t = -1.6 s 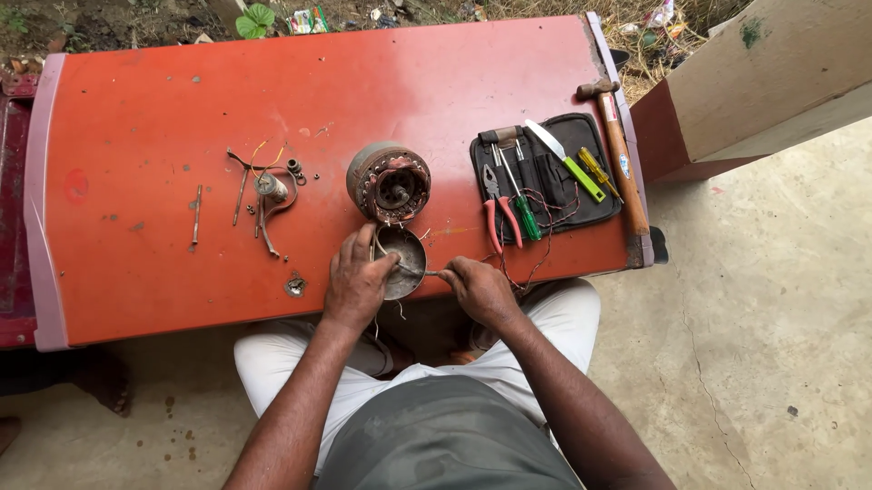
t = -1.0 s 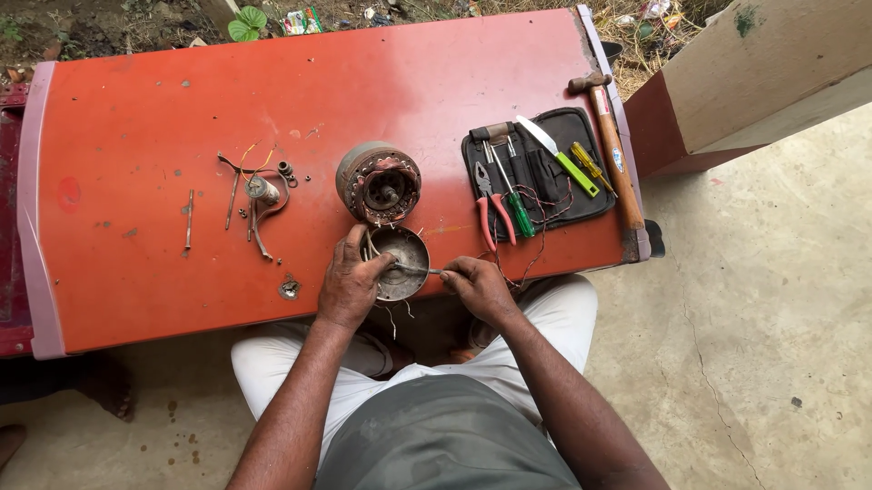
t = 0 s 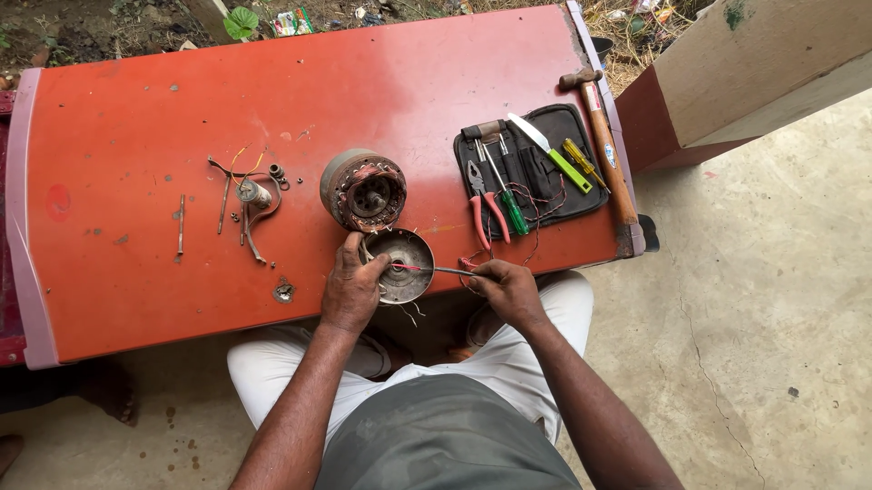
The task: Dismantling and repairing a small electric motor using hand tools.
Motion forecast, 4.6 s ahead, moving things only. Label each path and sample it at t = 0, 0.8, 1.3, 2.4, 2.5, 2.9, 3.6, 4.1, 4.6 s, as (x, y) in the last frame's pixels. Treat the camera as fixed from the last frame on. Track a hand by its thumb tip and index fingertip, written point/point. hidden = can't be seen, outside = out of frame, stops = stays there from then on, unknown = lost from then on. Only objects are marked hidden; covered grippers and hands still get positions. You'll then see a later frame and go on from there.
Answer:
round metal motor end cover: (402, 265) (405, 269) (411, 271) stops
motor stator with copper windings and leads: (365, 191) (365, 191) (365, 191) (365, 191) (365, 191) (365, 191) (365, 191) (355, 208) (376, 197)
short black wire sleeve: (455, 272) (452, 281) (464, 287) (456, 190) (450, 192) (449, 210) stops
left hand: (379, 270)/(385, 260) (381, 272)/(390, 260) (386, 277)/(395, 263) (387, 276)/(393, 261) (386, 277)/(394, 261) (394, 278)/(394, 264) (387, 257)/(382, 262) (370, 239)/(311, 207) (374, 222)/(340, 173)
right hand: (471, 281)/(472, 275) (464, 290)/(478, 290) (477, 294)/(488, 296) (456, 209)/(466, 206) (457, 211)/(467, 204) (441, 283)/(451, 259) (449, 270)/(451, 255) stops

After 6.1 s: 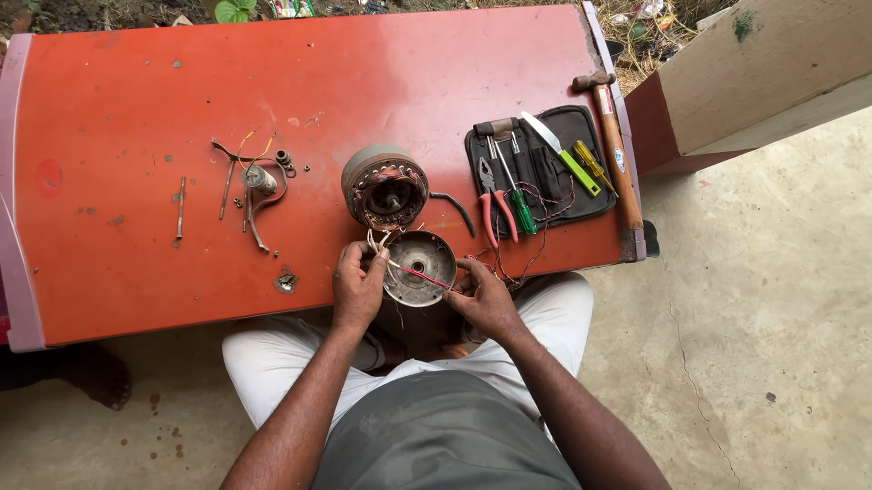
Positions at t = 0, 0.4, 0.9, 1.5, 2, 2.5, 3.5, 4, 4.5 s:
round metal motor end cover: (418, 268) (417, 266) (415, 268) (420, 266) (415, 268) (423, 271) (431, 286) (429, 274) (428, 265)
left hand: (383, 252)/(380, 254) (379, 248)/(377, 250) (382, 253)/(383, 249) (386, 264)/(381, 245) (369, 253)/(376, 244) (383, 256)/(387, 246) (384, 280)/(397, 265) (379, 292)/(386, 288) (385, 281)/(388, 275)
right hand: (445, 297)/(456, 263) (457, 291)/(461, 271) (428, 294)/(432, 280) (422, 289)/(423, 281) (441, 314)/(430, 274) (453, 305)/(441, 293) (462, 320)/(458, 306) (452, 308)/(448, 300) (453, 302)/(442, 294)

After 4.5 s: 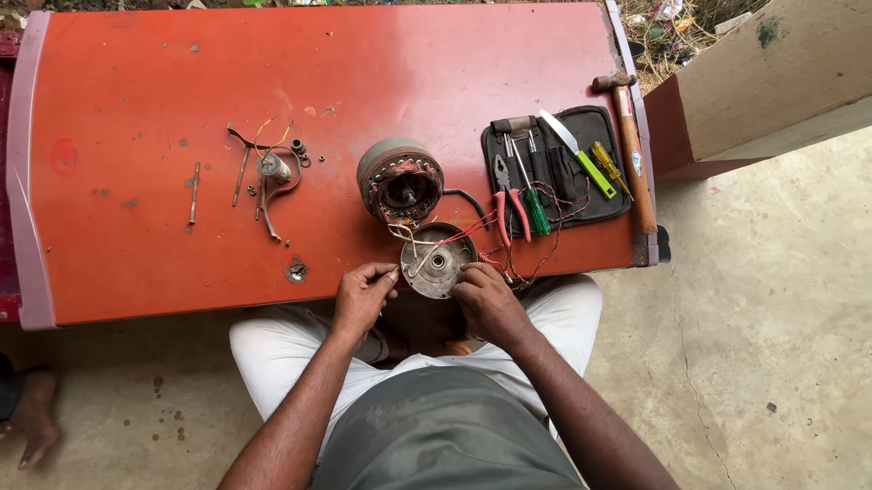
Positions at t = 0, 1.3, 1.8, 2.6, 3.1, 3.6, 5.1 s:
round metal motor end cover: (439, 261) (430, 261) (430, 266) (429, 265) (431, 265) (433, 271) (272, 284)
left hand: (395, 275)/(398, 269) (393, 275)/(389, 262) (410, 283)/(399, 259) (404, 279)/(394, 261) (405, 278)/(395, 261) (405, 283)/(393, 257) (259, 314)/(245, 295)
right hand: (462, 299)/(453, 291) (418, 269)/(428, 264) (420, 271)/(423, 262) (430, 274)/(431, 268) (435, 280)/(449, 277) (453, 252)/(463, 257) (446, 272)/(460, 246)

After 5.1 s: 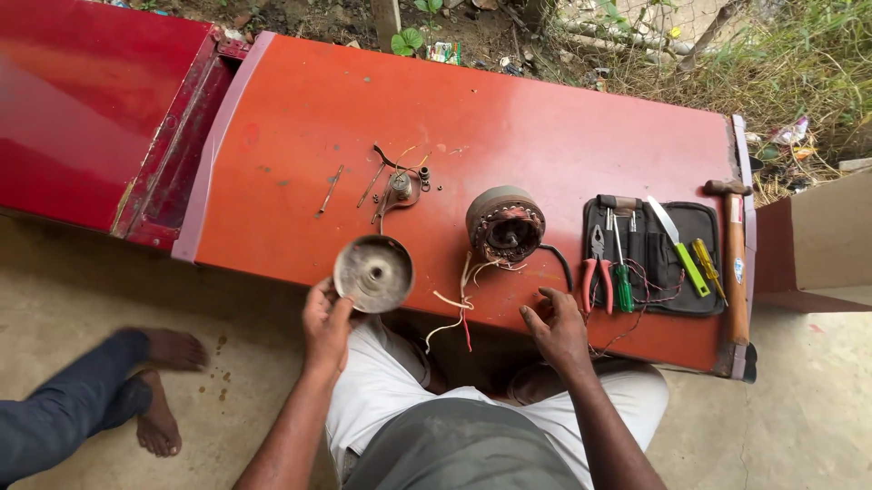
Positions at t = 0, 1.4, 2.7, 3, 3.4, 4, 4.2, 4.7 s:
round metal motor end cover: (373, 274) (349, 168) stops
left hand: (351, 296)/(343, 277) (464, 274)/(450, 246) (504, 220)/(491, 177) (500, 218)/(490, 181) (486, 213)/(486, 202) (490, 215)/(491, 206) (489, 218)/(493, 208) (495, 226)/(495, 214)
right hand: (523, 309)/(542, 289) (529, 306)/(546, 281) (526, 256)/(532, 237) (533, 246)/(537, 224) (553, 231)/(551, 217) (549, 232)/(543, 216) (546, 236)/(539, 220) (552, 234)/(537, 218)

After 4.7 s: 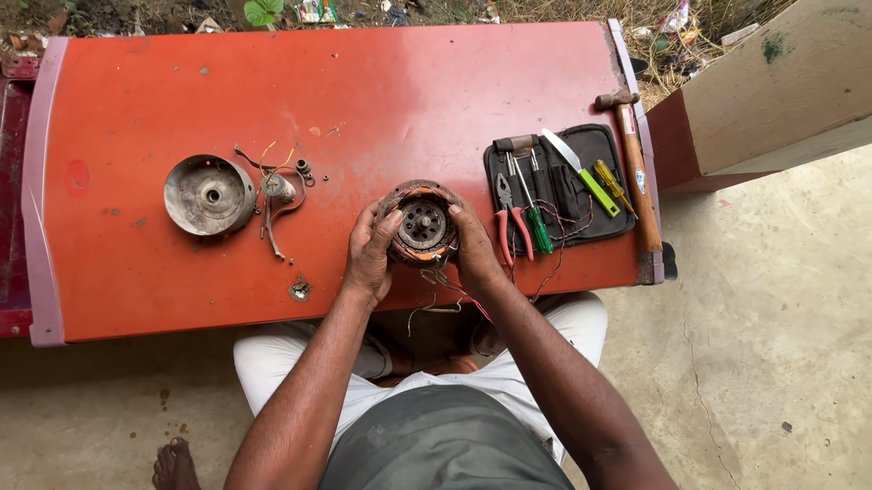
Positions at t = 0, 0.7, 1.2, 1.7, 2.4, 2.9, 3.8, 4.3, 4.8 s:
motor stator with copper windings and leads: (421, 223) (417, 222) (438, 248) (446, 251) (457, 258) (466, 251) (442, 255) (436, 235) (433, 228)
grey motor housing with shaft: hidden hidden (410, 233) (425, 238) (431, 242) (437, 235) (424, 223) (419, 210) (411, 203)
left hand: (394, 216)/(396, 200) (387, 218)/(393, 202) (434, 272)/(399, 219) (441, 277)/(409, 226) (404, 214)/(408, 202) (413, 209)/(410, 205) (444, 240)/(406, 215) (426, 217)/(394, 214) (421, 210)/(401, 208)
right hand: (454, 209)/(439, 193) (452, 202)/(436, 191) (478, 229)/(469, 212) (446, 257)/(435, 261) (450, 260)/(445, 266) (453, 256)/(444, 256) (430, 259)/(425, 262) (424, 256)/(416, 245) (432, 237)/(421, 236)

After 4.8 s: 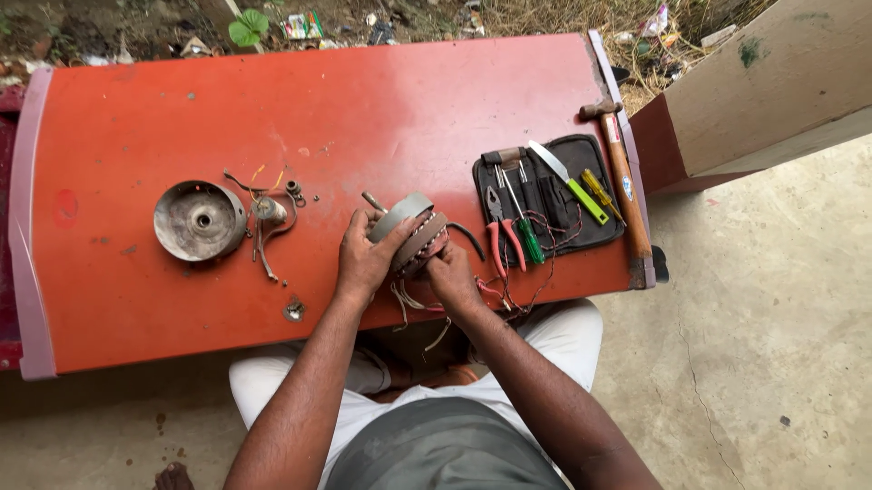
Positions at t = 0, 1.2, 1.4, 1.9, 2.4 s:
grey motor housing with shaft: (399, 218) (402, 222) (399, 221) (398, 223) (392, 234)
left hand: (410, 225)/(390, 223) (395, 212)/(398, 199) (396, 210)/(399, 195) (395, 213)/(398, 198) (384, 225)/(390, 205)
right hand: (422, 250)/(411, 249) (399, 272)/(443, 193) (399, 275)/(440, 193) (404, 279)/(440, 200) (410, 290)/(439, 204)

